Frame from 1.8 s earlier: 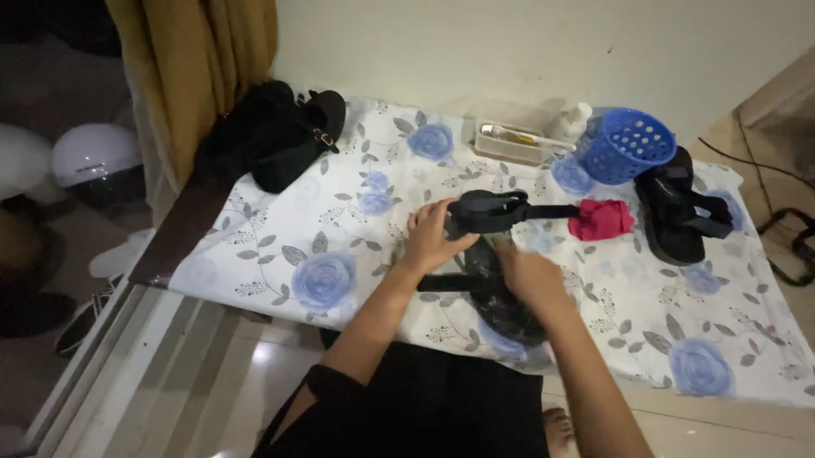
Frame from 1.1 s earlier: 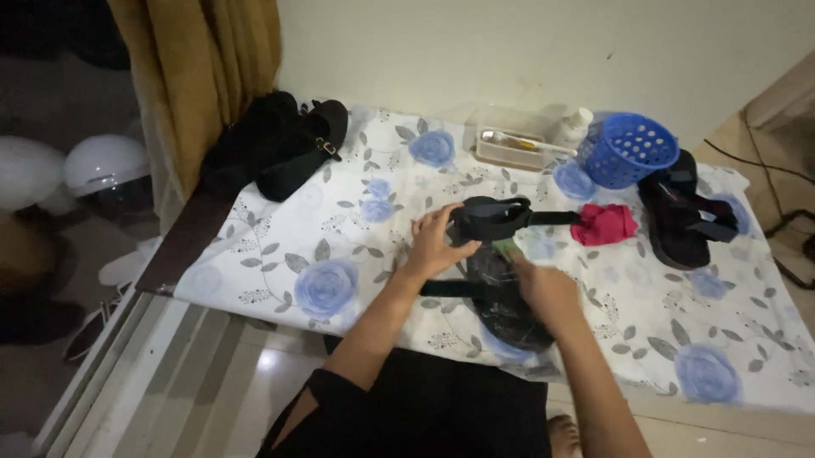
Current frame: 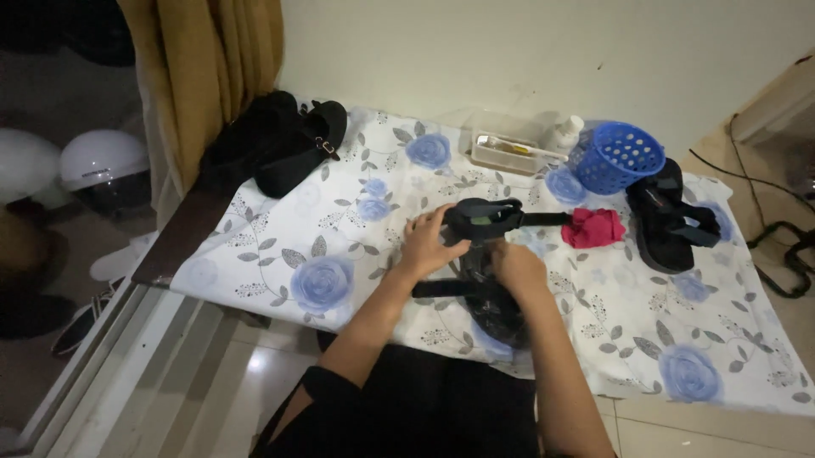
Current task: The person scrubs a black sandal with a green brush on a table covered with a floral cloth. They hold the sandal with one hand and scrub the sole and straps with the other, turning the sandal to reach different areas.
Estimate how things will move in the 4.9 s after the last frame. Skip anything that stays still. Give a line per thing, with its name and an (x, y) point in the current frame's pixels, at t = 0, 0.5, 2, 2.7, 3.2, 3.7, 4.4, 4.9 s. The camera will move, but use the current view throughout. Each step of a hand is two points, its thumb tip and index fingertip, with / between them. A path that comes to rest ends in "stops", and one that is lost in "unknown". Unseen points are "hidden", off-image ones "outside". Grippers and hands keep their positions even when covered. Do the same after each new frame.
black strappy sandal: (486, 272) (444, 257) (456, 226) (456, 235) (450, 231) stops
green scrub brush: (485, 232) (550, 258) (534, 146) (512, 253) (514, 263) (455, 332) (551, 228) (555, 231)
left hand: (468, 244)/(453, 206) (468, 221)/(500, 211) (490, 272)/(481, 256) (494, 270)/(496, 260) (514, 256)/(520, 270) (518, 246)/(497, 241) (493, 275)/(482, 261) (482, 287)/(478, 271)
right hand: (494, 252)/(496, 254) (563, 287)/(557, 266) (537, 157)/(545, 149) (499, 272)/(508, 271) (512, 281)/(516, 295) (458, 335)/(463, 341) (520, 238)/(529, 252) (527, 232)/(533, 246)

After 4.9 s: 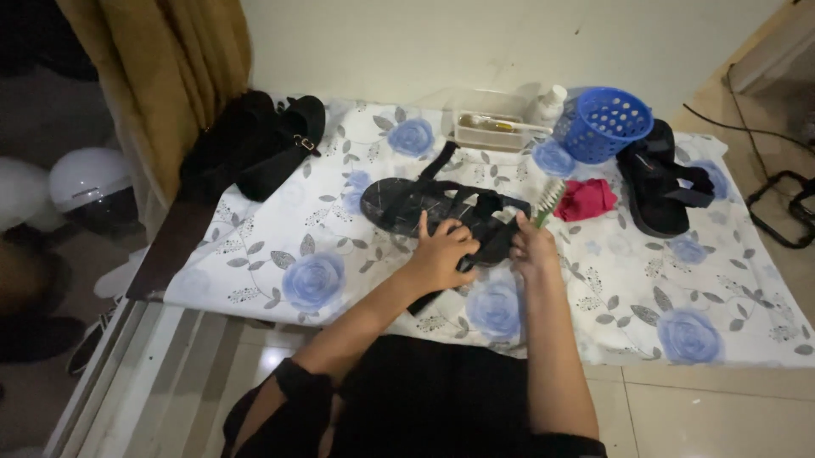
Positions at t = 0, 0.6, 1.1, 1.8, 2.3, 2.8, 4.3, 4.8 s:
green scrub brush: (545, 209) (555, 249) (527, 247) (527, 237) (498, 120) (498, 123) (479, 252) (486, 278)
left hand: (475, 273)/(470, 257) (480, 265)/(469, 262) (464, 242)/(472, 220) (457, 227)/(463, 210) (467, 245)/(458, 211) (463, 245)/(459, 208) (455, 245)/(459, 217) (452, 252)/(479, 225)
right hand: (517, 213)/(525, 226) (559, 267)/(564, 260) (522, 254)/(528, 242) (545, 253)/(537, 245) (509, 122)/(508, 125) (511, 134)/(510, 128) (485, 282)/(481, 260) (494, 310)/(492, 286)

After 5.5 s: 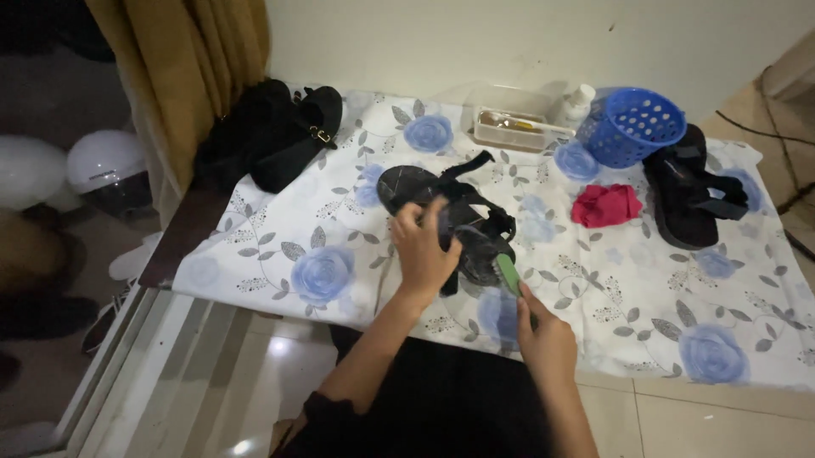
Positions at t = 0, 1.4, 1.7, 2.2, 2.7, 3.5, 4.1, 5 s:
black strappy sandal: (447, 224) (533, 242) stops
green scrub brush: (513, 282) (518, 297) (530, 285) (524, 316) (547, 302) (534, 273) (522, 296) (551, 303)
left hand: (455, 236)/(444, 202) (541, 242)/(546, 232) (545, 237)/(544, 230) (546, 238)/(543, 232) (546, 236)/(543, 231) (545, 236)/(543, 228) (537, 237)/(536, 229) (541, 236)/(535, 233)
right hand: (522, 304)/(521, 286) (516, 342)/(521, 302) (526, 326)/(536, 288) (537, 354)/(526, 322) (549, 350)/(549, 308) (527, 316)/(537, 279) (518, 343)/(523, 303) (553, 346)/(555, 304)

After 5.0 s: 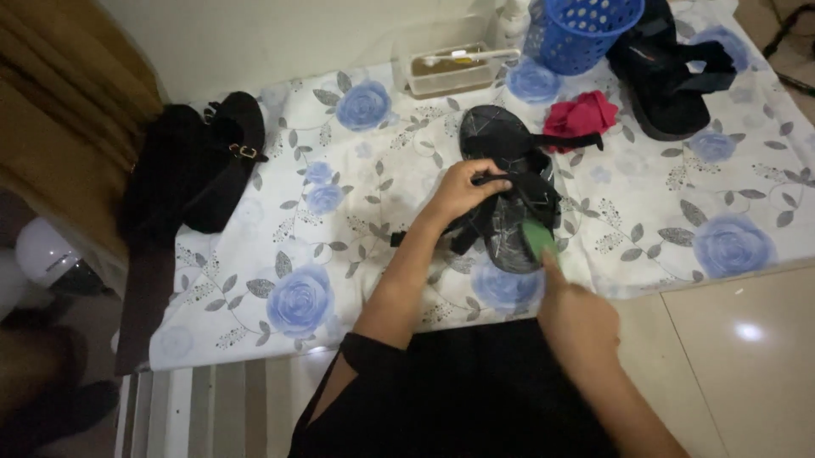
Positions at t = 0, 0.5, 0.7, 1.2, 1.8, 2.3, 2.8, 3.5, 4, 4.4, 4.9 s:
green scrub brush: (544, 251) (526, 250) (544, 266) (541, 252) (549, 262) (549, 262) (553, 250) (512, 247) (508, 227) (512, 241) (509, 214)
right hand: (558, 296)/(548, 251) (531, 302)/(526, 255) (561, 316)/(551, 273) (551, 297)/(543, 253) (561, 317)/(552, 269) (553, 315)/(549, 268) (557, 298)/(554, 245) (520, 297)/(516, 249) (514, 274)/(509, 229) (516, 288)/(510, 239) (512, 260)/(509, 211)

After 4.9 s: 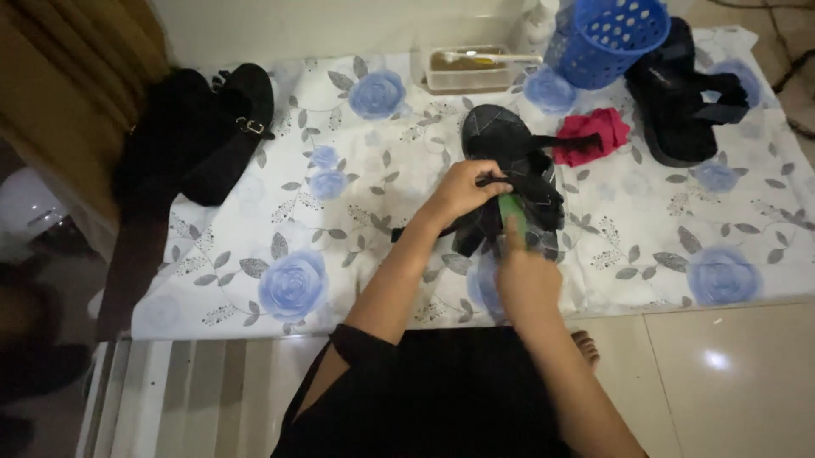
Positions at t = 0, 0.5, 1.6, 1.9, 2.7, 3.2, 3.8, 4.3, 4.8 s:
green scrub brush: (513, 220) (511, 218) (550, 266) (540, 268) (546, 242) (510, 254) (513, 235) (507, 217) (539, 240)
right hand: (511, 266)/(514, 217) (507, 256)/(507, 215) (548, 309)/(548, 267) (542, 314)/(544, 293) (555, 282)/(551, 241) (513, 301)/(508, 256) (511, 281)/(513, 238) (507, 249)/(502, 209) (535, 276)/(532, 230)

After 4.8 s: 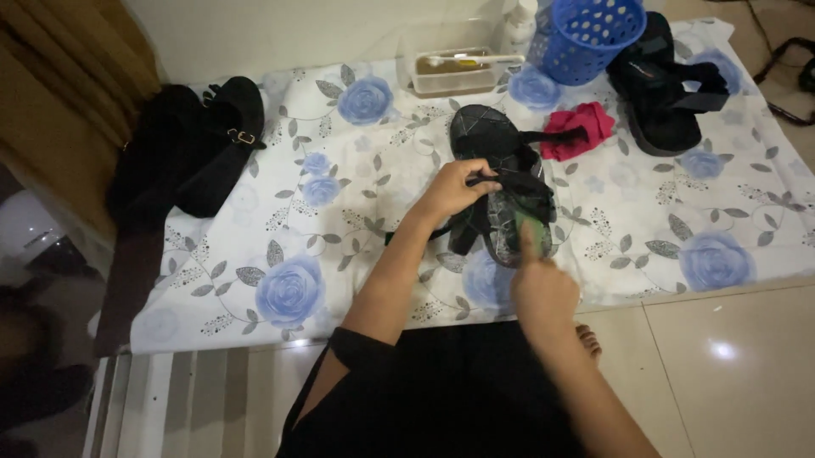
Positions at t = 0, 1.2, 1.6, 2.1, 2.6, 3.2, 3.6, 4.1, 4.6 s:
green scrub brush: (530, 237) (550, 247) (549, 247) (531, 248) (516, 265) (559, 245) (505, 235) (503, 220) (496, 218)
right hand: (528, 272)/(522, 227) (552, 290)/(545, 247) (554, 294)/(549, 248) (536, 288)/(535, 246) (527, 314)/(516, 268) (560, 285)/(556, 240) (511, 282)/(504, 234) (501, 264)/(497, 218) (499, 260)/(488, 215)

